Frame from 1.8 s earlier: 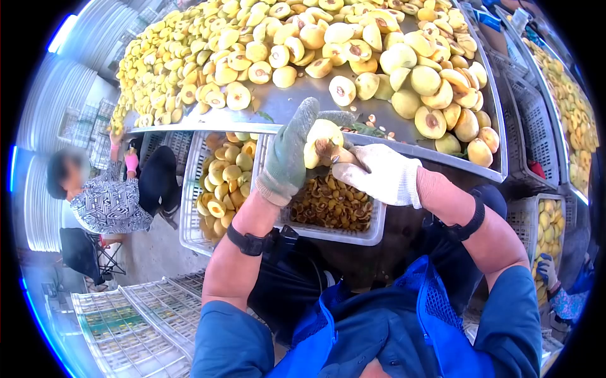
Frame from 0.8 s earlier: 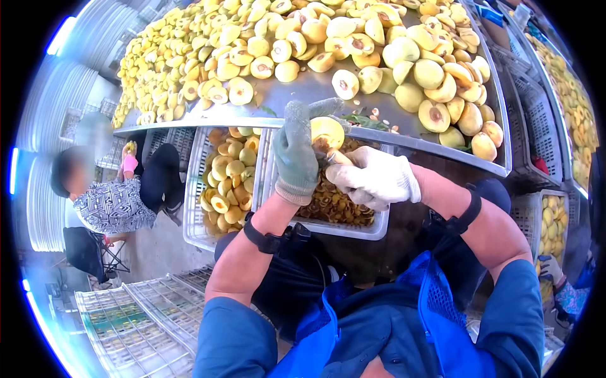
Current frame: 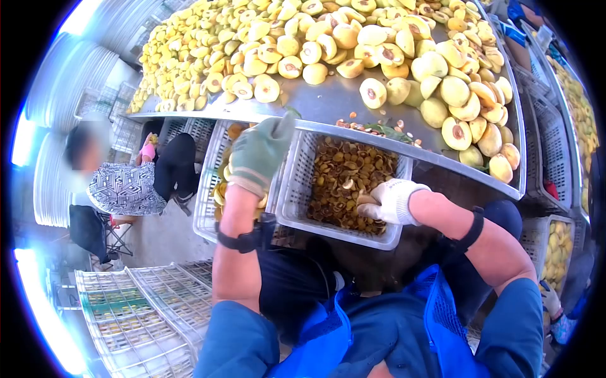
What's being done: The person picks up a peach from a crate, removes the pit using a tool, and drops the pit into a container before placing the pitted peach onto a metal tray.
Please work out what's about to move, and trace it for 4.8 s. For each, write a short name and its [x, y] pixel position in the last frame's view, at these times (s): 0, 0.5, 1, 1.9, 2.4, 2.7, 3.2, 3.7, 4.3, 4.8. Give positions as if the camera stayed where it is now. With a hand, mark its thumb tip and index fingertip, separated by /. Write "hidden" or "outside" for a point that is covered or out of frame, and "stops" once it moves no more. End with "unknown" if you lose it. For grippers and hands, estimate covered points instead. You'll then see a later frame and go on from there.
wooden-handled pitting tool: [365, 199] [360, 194] [369, 160] [375, 143] [374, 155] [367, 161] [374, 166] [358, 188] [362, 162] [362, 156]
yellow peach half: [266, 90] [265, 86] [307, 91] [350, 131] [362, 141] [363, 142] [365, 147] [306, 148] [341, 158] [339, 155]
left hand: [287, 117]/[281, 125] [272, 88]/[250, 83] [307, 85]/[291, 78] [362, 131]/[361, 105] [337, 109]/[368, 109] [336, 111]/[365, 110] [353, 121]/[368, 112] [288, 109]/[326, 125] [349, 164]/[342, 118] [345, 160]/[337, 123]
right hand: [361, 208]/[372, 206] [359, 208]/[374, 200] [364, 173]/[375, 164] [368, 161]/[378, 146] [366, 166]/[373, 167] [357, 173]/[359, 188] [381, 154]/[395, 190] [354, 205]/[368, 196] [358, 178]/[373, 164] [361, 170]/[372, 157]

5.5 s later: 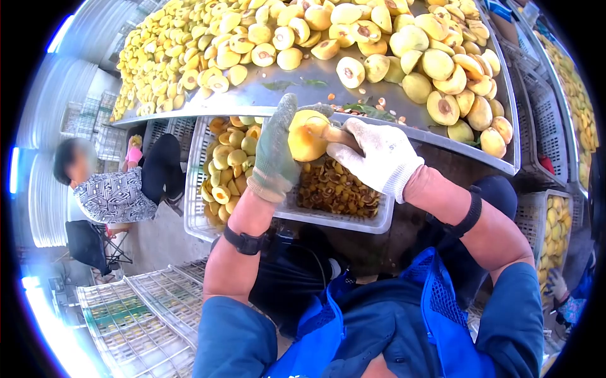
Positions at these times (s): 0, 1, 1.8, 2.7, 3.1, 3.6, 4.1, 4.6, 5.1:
wooden-handled pitting tool: [335, 134] [333, 140] [340, 132] [394, 82] [395, 79] [354, 109] [351, 124] [347, 130] [348, 122]
yellow peach half: [309, 135] [304, 149] [274, 166] hidden hidden hidden hidden hidden hidden
yellow peach half: [350, 72] [350, 72] [350, 72] [355, 74] [357, 75] [323, 99] [337, 112] stops
left hand: [312, 129]/[311, 103] [305, 134]/[312, 115] [283, 167]/[290, 124] [364, 74]/[342, 59] [350, 62]/[357, 69] [296, 81]/[322, 75] [323, 88]/[334, 83] [312, 85]/[329, 90] [320, 77]/[331, 84]
right hand: [334, 152]/[348, 138] [340, 153]/[351, 138] [339, 148]/[349, 143] [385, 96]/[390, 94] [380, 91]/[385, 84] [345, 126]/[356, 122] [347, 146]/[358, 121] [348, 150]/[355, 127] [352, 138]/[364, 123]

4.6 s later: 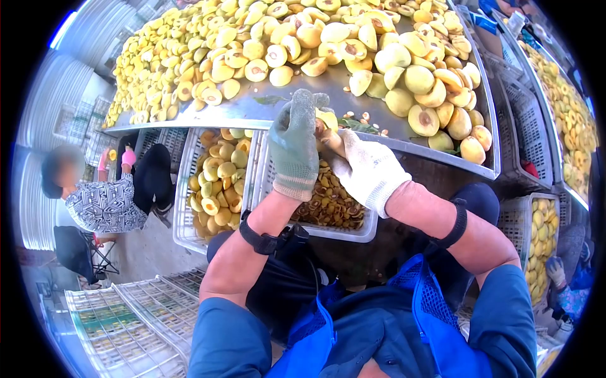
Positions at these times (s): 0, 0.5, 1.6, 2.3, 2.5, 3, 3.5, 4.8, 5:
wooden-handled pitting tool: [332, 141] [334, 133] [329, 142] [329, 185] [329, 185] [331, 177] [340, 202] [359, 221] [356, 212]
yellow peach half: [325, 125] [322, 125] [325, 122] [261, 131] [225, 177] hidden hidden hidden hidden
peach pit with yellow flesh: hidden hidden hidden [316, 183] [314, 182] [315, 177] [325, 205] [343, 222] [338, 209]
left hand: [302, 100]/[317, 105] [309, 92]/[319, 99] [306, 92]/[325, 94] [237, 104]/[269, 111] [233, 149]/[223, 158] [194, 163]/[189, 171] [232, 199]/[214, 184] [198, 217]/[185, 207] [195, 223]/[181, 218]
right hand: [334, 159]/[341, 139] [337, 148]/[348, 134] [331, 162]/[349, 175] [322, 196]/[345, 200] [323, 188]/[345, 193] [328, 185]/[344, 178] [340, 209]/[358, 203] [358, 230]/[377, 224] [360, 223]/[371, 211]

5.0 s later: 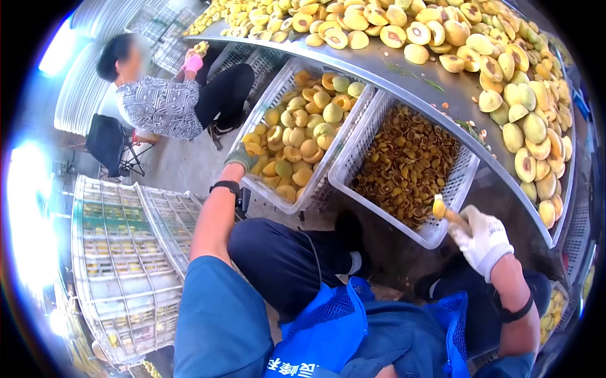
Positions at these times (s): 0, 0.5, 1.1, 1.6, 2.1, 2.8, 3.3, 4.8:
wooden-handled pitting tool: [454, 217] [436, 184] [466, 186] [521, 164] [534, 124] [491, 124] [489, 130] [480, 148]
yellow peach half: [490, 101] [490, 101] [490, 101] [496, 90] [497, 100] [466, 109] [471, 115] [465, 123]
peach pit with yellow flesh: [438, 207] [421, 168] [423, 207] hidden hidden hidden hidden hidden
left hand: [257, 155]/[243, 145] [355, 124]/[346, 107] [439, 166]/[434, 144] [505, 105]/[490, 78] [520, 102]/[514, 83] [474, 75]/[482, 80] [480, 78]/[489, 87] [477, 99]/[478, 96]
right hand: [454, 230]/[465, 223] [437, 200]/[441, 200] [466, 203]/[470, 202] [519, 178]/[523, 177] [528, 128]/[523, 139] [489, 138]/[489, 139] [488, 145]/[494, 142] [475, 163]/[467, 177]

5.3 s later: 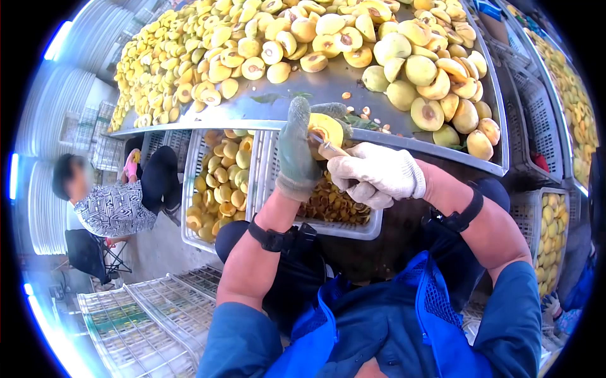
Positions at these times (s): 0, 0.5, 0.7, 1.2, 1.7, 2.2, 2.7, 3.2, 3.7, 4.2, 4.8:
wooden-handled pitting tool: [330, 151] [312, 170] [337, 176] [344, 161] [395, 87] [379, 89] [367, 77] [355, 87] [352, 86] [343, 129] [340, 147]
yellow peach half: [324, 133] [293, 139] hidden hidden hidden hidden hidden hidden hidden hidden hidden
yellow peach half: [401, 95] [401, 95] [401, 95] [401, 95] [387, 98] [369, 101] [347, 106] [324, 108] [340, 136] [312, 127] [327, 128]
peach pit with yellow flesh: hidden [294, 161] [321, 170] hidden hidden hidden hidden hidden hidden hidden hidden
left hand: [292, 102]/[330, 109] [264, 125]/[291, 123] [237, 130]/[226, 134] [334, 150]/[335, 154] [320, 97]/[322, 110] [355, 106]/[350, 99] [308, 87]/[328, 86] [281, 100]/[322, 86] [314, 110]/[331, 109] [301, 117]/[314, 102] [318, 122]/[320, 106]
right hand: [329, 171]/[346, 188] [315, 172]/[335, 207] [334, 174]/[356, 186] [342, 166]/[362, 174] [388, 115]/[398, 98] [386, 109]/[396, 89] [369, 89]/[357, 89] [350, 92]/[339, 98] [337, 104]/[344, 105] [338, 144]/[358, 137] [337, 167]/[351, 163]

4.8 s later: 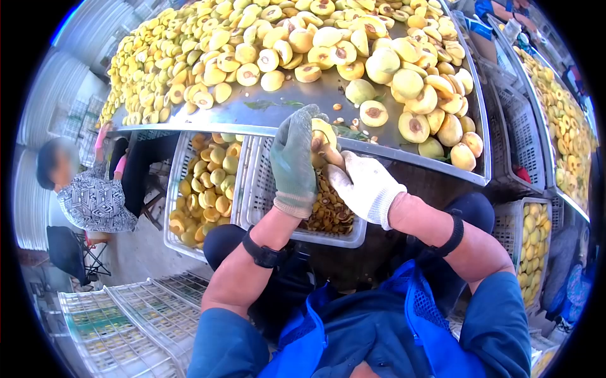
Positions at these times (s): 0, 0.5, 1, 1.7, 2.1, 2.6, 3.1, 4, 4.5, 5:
wooden-handled pitting tool: [331, 154] [329, 157] [321, 156] [328, 162] [333, 161] [331, 167] [331, 166] [317, 173] [317, 168] [306, 166]
yellow peach half: [322, 135] [320, 137] [313, 135] [316, 139] [325, 140] [329, 145] [327, 149] [323, 158] [316, 151] [308, 152]
left hand: [313, 129]/[315, 114] [303, 124]/[306, 115] [294, 120]/[297, 109] [295, 121]/[304, 111] [312, 118]/[320, 115] [322, 120]/[327, 117] [326, 124]/[331, 126] [323, 138]/[328, 137] [295, 120]/[321, 128] [285, 127]/[310, 130]
right hand: [329, 173]/[341, 171] [325, 175]/[338, 173] [314, 173]/[322, 192] [322, 178]/[339, 199] [328, 179]/[342, 199] [324, 187]/[333, 201] [326, 185]/[346, 198] [322, 175]/[346, 198] [317, 174]/[338, 194] [315, 172]/[330, 191]

